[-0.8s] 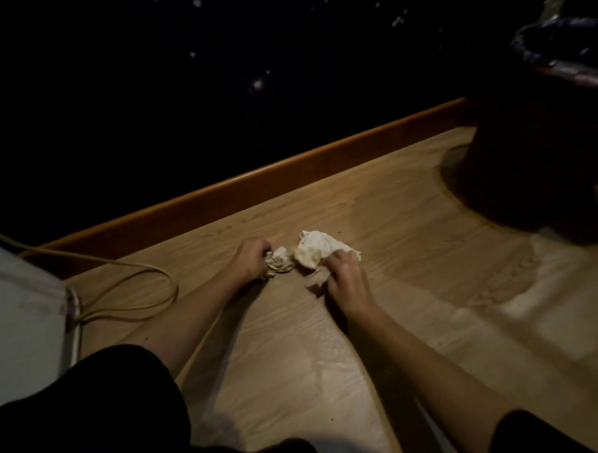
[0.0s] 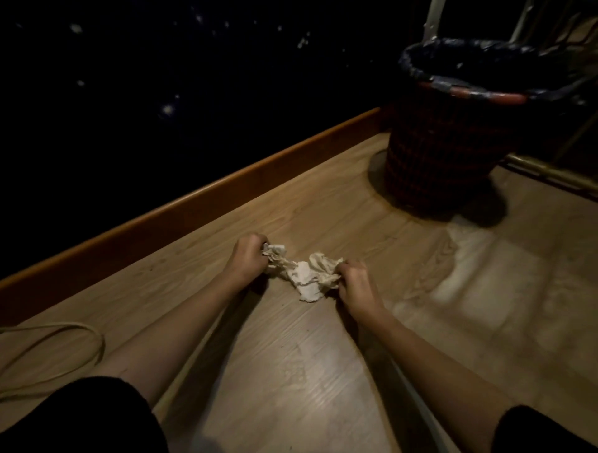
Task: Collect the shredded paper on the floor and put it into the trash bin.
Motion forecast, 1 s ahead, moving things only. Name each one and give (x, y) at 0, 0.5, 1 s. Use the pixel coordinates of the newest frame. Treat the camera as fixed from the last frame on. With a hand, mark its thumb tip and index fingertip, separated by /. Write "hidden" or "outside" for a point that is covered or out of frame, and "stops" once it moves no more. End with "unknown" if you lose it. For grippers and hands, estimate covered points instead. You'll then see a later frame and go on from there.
small crumpled paper wad: (275, 257) (378, 127) (484, 32)
large crumpled white tissue: (315, 276) (423, 144) (518, 49)
left hand: (265, 255)/(271, 252) (369, 126)/(368, 119) (465, 36)/(467, 33)
right hand: (344, 279)/(337, 276) (467, 149)/(450, 139) (546, 59)/(537, 51)

